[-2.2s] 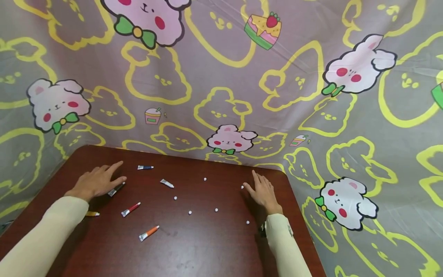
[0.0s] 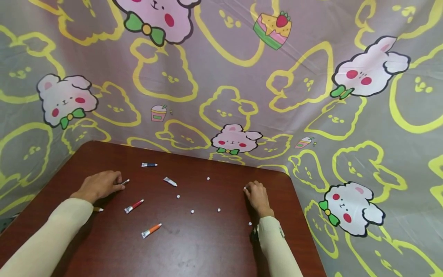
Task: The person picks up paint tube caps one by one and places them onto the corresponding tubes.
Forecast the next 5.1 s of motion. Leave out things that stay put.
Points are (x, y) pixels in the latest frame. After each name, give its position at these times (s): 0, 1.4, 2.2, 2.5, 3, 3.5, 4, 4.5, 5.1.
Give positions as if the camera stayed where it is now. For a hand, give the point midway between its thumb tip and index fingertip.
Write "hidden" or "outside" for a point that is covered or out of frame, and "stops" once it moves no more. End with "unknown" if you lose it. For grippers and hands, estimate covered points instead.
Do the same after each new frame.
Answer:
dark brown paint tube: (123, 183) (129, 182) (138, 181) (143, 180) (148, 181) (154, 182) (157, 183) (159, 184) (162, 185)
small white cap: (244, 189) (243, 190) (241, 191) (239, 190) (236, 190) (233, 189) (231, 190) (228, 191) (223, 191)
left hand: (118, 187) (126, 184) (135, 184) (140, 183) (146, 184) (152, 186) (156, 186) (158, 186) (163, 188)
right hand: (245, 189) (244, 193) (241, 194) (238, 193) (236, 192) (234, 191) (231, 192) (228, 193) (223, 193)

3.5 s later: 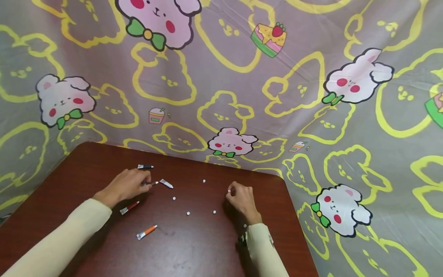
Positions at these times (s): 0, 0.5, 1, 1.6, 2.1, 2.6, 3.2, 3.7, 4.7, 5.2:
dark brown paint tube: (151, 183) (154, 185) (156, 185) (159, 186) (165, 187) (169, 189) (172, 191) (175, 191) (182, 196) (185, 196)
small white cap: (229, 191) (226, 192) (224, 192) (219, 192) (216, 193) (212, 193) (209, 194) (205, 196) (198, 196) (195, 196)
left hand: (149, 187) (153, 187) (155, 187) (160, 190) (164, 191) (168, 192) (171, 193) (173, 193) (180, 198) (183, 198)
right hand: (229, 193) (227, 194) (224, 195) (219, 194) (215, 196) (211, 196) (208, 197) (204, 198) (197, 199) (194, 199)

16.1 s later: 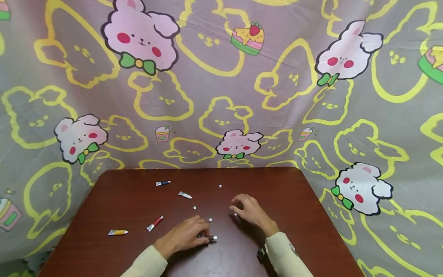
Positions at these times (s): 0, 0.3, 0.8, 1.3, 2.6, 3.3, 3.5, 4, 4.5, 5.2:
left hand: (207, 240) (207, 243) (208, 245) (208, 246) (199, 239) (185, 238) (184, 239) (182, 241) (179, 242) (180, 237)
right hand: (231, 207) (232, 208) (232, 211) (234, 213) (235, 216) (235, 214) stops

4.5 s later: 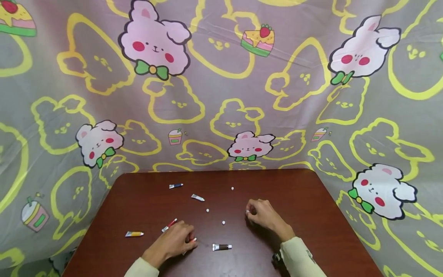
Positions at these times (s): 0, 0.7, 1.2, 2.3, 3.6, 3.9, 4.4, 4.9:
small white cap: (247, 212) (247, 212) (246, 210) (242, 211) (238, 212) (235, 212) (233, 214) (231, 216)
orange paint tube: (191, 241) (192, 237) (195, 232) (204, 226) (211, 222) (212, 222) (213, 221) (216, 221)
left hand: (193, 243) (193, 238) (197, 233) (205, 226) (211, 222) (213, 223) (215, 223) (216, 223)
right hand: (248, 214) (248, 213) (247, 212) (242, 214) (237, 213) (234, 215) (231, 217) (230, 218)

